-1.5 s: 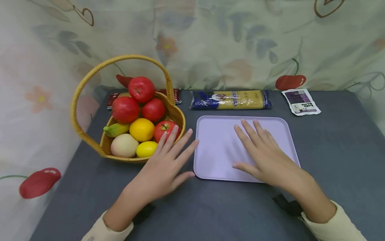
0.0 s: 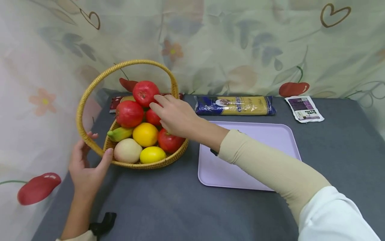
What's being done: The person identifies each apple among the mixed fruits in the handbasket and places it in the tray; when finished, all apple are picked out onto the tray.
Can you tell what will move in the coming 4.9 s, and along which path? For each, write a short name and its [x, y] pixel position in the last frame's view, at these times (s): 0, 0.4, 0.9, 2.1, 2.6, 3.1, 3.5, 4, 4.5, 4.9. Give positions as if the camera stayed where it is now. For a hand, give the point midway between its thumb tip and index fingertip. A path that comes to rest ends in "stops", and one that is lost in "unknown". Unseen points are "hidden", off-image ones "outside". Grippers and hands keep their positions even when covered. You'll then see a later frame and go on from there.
red apple: [146, 93] [142, 93] [142, 93] [149, 106] [155, 119] [159, 120] [161, 120] [163, 120] [170, 117] [180, 113]
right hand: [157, 112] [147, 99] [141, 97] [147, 108] [154, 120] [158, 120] [161, 121] [165, 124] [171, 122] [182, 118]

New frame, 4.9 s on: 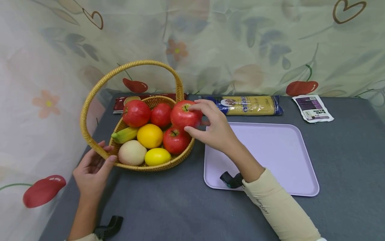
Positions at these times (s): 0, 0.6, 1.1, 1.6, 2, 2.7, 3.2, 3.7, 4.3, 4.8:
red apple: [186, 115] [209, 113] [219, 124] [220, 128] stops
right hand: [188, 120] [209, 117] [218, 125] [219, 129] [221, 132] [219, 129] [208, 124] [185, 122] [155, 122] [141, 118]

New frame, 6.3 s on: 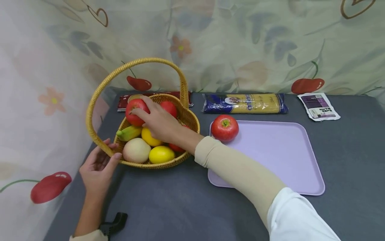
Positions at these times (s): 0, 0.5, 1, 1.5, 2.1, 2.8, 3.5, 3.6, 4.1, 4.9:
red apple: [138, 112] [146, 111] [153, 114] [158, 116] [166, 117] [185, 116] [211, 114] [214, 114] [234, 111] [253, 118]
right hand: [140, 119] [149, 118] [155, 119] [160, 122] [168, 122] [187, 122] [212, 120] [215, 120] [234, 117] [249, 123]

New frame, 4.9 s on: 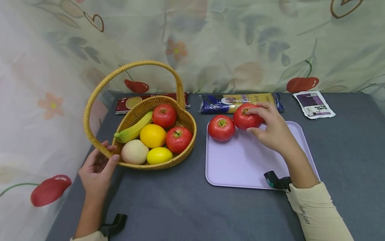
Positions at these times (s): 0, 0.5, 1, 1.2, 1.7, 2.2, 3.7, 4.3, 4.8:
red apple: [248, 117] [249, 124] stops
red apple: [179, 140] [179, 140] [179, 140] [179, 140] [179, 140] [179, 140] [176, 139] [169, 136] [155, 144]
right hand: [245, 122] [246, 129] [246, 130] [246, 129] [246, 126] [233, 116] [177, 144] [167, 136] [155, 143]

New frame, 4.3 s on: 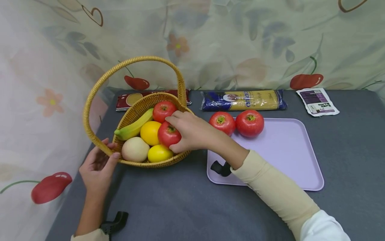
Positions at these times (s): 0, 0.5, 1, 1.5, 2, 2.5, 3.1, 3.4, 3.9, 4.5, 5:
red apple: [171, 135] [157, 143] [153, 144] [154, 146] [157, 145] [165, 143] [176, 141] [181, 140] [193, 137] [208, 133] [232, 117]
right hand: [169, 134] [156, 141] [152, 145] [155, 142] [159, 141] [167, 140] [178, 138] [184, 137] [196, 135] [210, 131] [234, 116]

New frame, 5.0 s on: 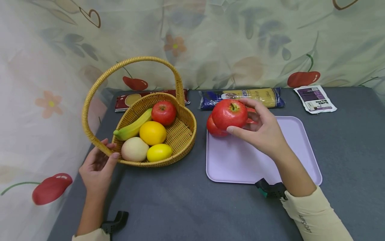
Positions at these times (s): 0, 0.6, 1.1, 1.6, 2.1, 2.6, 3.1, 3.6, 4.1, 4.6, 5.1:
red apple: [229, 116] [265, 105] [279, 111] [278, 120] stops
right hand: [232, 114] [264, 101] [276, 106] [275, 116] [274, 119] [273, 112] [268, 106] [231, 105] [191, 112] [166, 112] [161, 109]

